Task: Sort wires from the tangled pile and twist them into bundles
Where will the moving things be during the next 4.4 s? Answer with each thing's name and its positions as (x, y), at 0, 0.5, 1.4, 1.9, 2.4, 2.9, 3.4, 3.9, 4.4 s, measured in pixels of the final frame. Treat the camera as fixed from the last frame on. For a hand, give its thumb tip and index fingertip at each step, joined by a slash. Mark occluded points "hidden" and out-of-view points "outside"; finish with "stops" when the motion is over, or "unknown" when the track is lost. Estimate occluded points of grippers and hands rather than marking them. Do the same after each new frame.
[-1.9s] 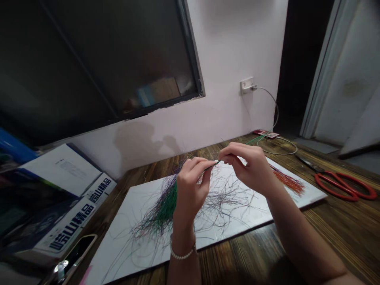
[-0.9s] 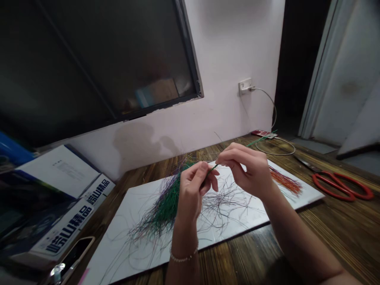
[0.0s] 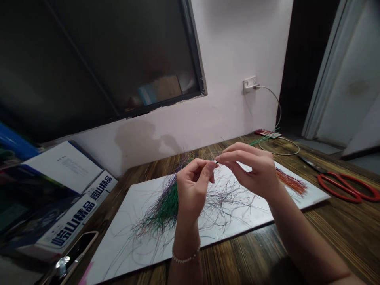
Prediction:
green wire bundle: (218, 162) (223, 164) (219, 159) (225, 157) (225, 157) (227, 145) (223, 138) (233, 138) (235, 137)
left hand: (214, 163)/(216, 170) (217, 164)/(220, 174) (215, 163)/(214, 163) (218, 165)/(222, 161) (216, 165)/(221, 163) (210, 161)/(209, 158) (209, 159)/(208, 160) (215, 161)/(212, 163) (215, 162)/(214, 161)
right hand: (226, 162)/(219, 165) (229, 159)/(222, 166) (226, 156)/(221, 163) (232, 155)/(230, 160) (233, 154)/(229, 162) (236, 150)/(230, 139) (224, 148)/(214, 145) (228, 146)/(224, 139) (228, 145)/(226, 136)

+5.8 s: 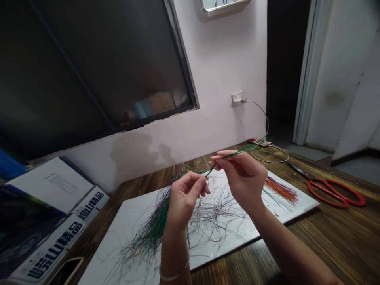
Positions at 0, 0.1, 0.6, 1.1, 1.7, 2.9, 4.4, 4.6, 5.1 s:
green wire bundle: (224, 158) (224, 158) (205, 153) (158, 151) (176, 134) (166, 138) (212, 141) (217, 144) (219, 147)
left hand: (206, 179)/(206, 186) (211, 186)/(212, 191) (213, 183)/(213, 185) (182, 171)/(184, 169) (196, 166)/(202, 159) (197, 173)/(197, 171) (202, 174)/(204, 174) (204, 175)/(206, 176) (209, 177)/(214, 183)
right hand: (221, 162)/(220, 157) (223, 162)/(222, 156) (213, 161)/(206, 159) (199, 189)/(192, 186) (199, 171)/(198, 168) (199, 179)/(198, 178) (205, 162)/(202, 167) (207, 162)/(204, 169) (212, 161)/(208, 163)

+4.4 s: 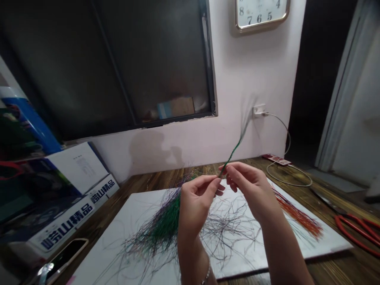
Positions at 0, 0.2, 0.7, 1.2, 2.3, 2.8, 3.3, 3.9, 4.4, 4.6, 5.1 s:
green wire bundle: (236, 148) (241, 152) (242, 155) (250, 156) (242, 157) (207, 182) (224, 176) (226, 177) (228, 178) (229, 179) (225, 178)
left hand: (221, 180)/(223, 180) (222, 181)/(225, 183) (227, 185)/(232, 192) (231, 188)/(234, 196) (231, 195)/(229, 182) (209, 175)/(203, 171) (222, 181)/(213, 178) (227, 184)/(228, 184) (228, 185)/(229, 185) (228, 186)/(229, 186) (225, 186)/(225, 187)
right hand: (227, 168)/(221, 173) (228, 168)/(224, 175) (233, 168)/(229, 169) (241, 168)/(239, 175) (236, 167)/(234, 174) (213, 191)/(212, 197) (221, 175)/(221, 176) (226, 171)/(227, 174) (227, 172)/(228, 175) (227, 172)/(229, 175) (226, 171)/(225, 176)

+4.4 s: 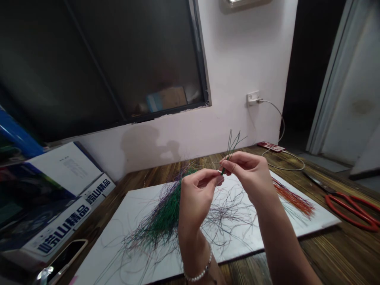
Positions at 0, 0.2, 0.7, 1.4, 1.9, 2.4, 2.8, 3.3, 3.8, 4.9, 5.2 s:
green wire bundle: (223, 169) (224, 170) (220, 169) (216, 179) (213, 178) (210, 179) (211, 177) (212, 179) (214, 177) (226, 158) (223, 154)
left hand: (223, 177)/(224, 177) (224, 178)/(224, 178) (220, 177)/(220, 179) (220, 174)/(220, 173) (216, 171)/(214, 172) (212, 169)/(209, 169) (214, 171)/(211, 170) (214, 171)/(208, 165) (217, 173)/(204, 160) (215, 174)/(214, 173) (212, 169)/(212, 168)
right hand: (221, 163)/(223, 166) (222, 163)/(224, 166) (220, 163)/(220, 167) (216, 166)/(214, 168) (217, 164)/(215, 163) (217, 162)/(217, 161) (214, 169)/(216, 165) (216, 166)/(214, 162) (216, 165)/(214, 161) (245, 145)/(242, 147) (230, 153)/(232, 148)

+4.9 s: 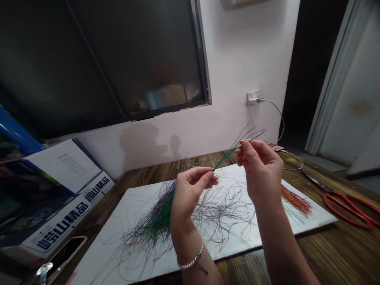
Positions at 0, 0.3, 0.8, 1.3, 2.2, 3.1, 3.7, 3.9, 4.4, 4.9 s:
green wire bundle: (226, 157) (223, 152) (231, 152) (227, 153) (214, 154) (228, 145) (234, 144) (234, 143) (244, 151) (271, 180)
left hand: (214, 173)/(213, 171) (211, 167)/(212, 166) (212, 164)/(209, 160) (206, 163)/(208, 162) (206, 162)/(209, 162) (222, 171)/(222, 168) (219, 172)/(217, 171) (222, 176)/(219, 173) (212, 175)/(211, 175) (206, 178)/(204, 181)
right hand: (245, 143)/(242, 145) (230, 151)/(231, 147) (219, 158)/(225, 163) (217, 159)/(227, 164) (212, 167)/(210, 165) (223, 154)/(222, 154) (226, 153)/(227, 154) (225, 153)/(225, 154) (246, 156)/(243, 154) (275, 172)/(270, 166)

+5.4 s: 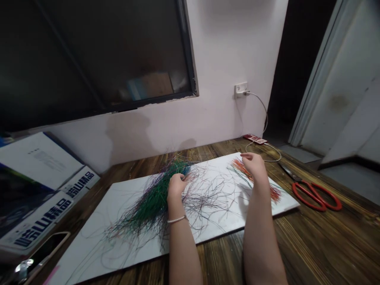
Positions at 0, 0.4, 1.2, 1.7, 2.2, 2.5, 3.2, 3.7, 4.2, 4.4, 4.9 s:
green wire bundle: (246, 174) (251, 184) stops
few thin dark wires: hidden hidden (190, 192) (190, 177) (196, 154) (194, 153) (194, 154) (193, 155) (191, 160) stops
left hand: (189, 180)/(186, 179) (189, 182)/(186, 182) (178, 174)/(180, 174) (152, 164)/(155, 162) (184, 169)/(187, 168) (190, 161)/(191, 157) (188, 158)/(191, 157) (192, 160)/(193, 161) (189, 160)/(191, 166) (188, 159)/(191, 165) (191, 161)/(194, 166)
right hand: (244, 161)/(240, 157) (224, 166)/(219, 166) (192, 201)/(190, 193) (192, 180)/(191, 181) (195, 160)/(196, 163) (194, 160)/(194, 163) (195, 160)/(195, 165) (195, 163)/(196, 165) (194, 166)/(195, 169) stops

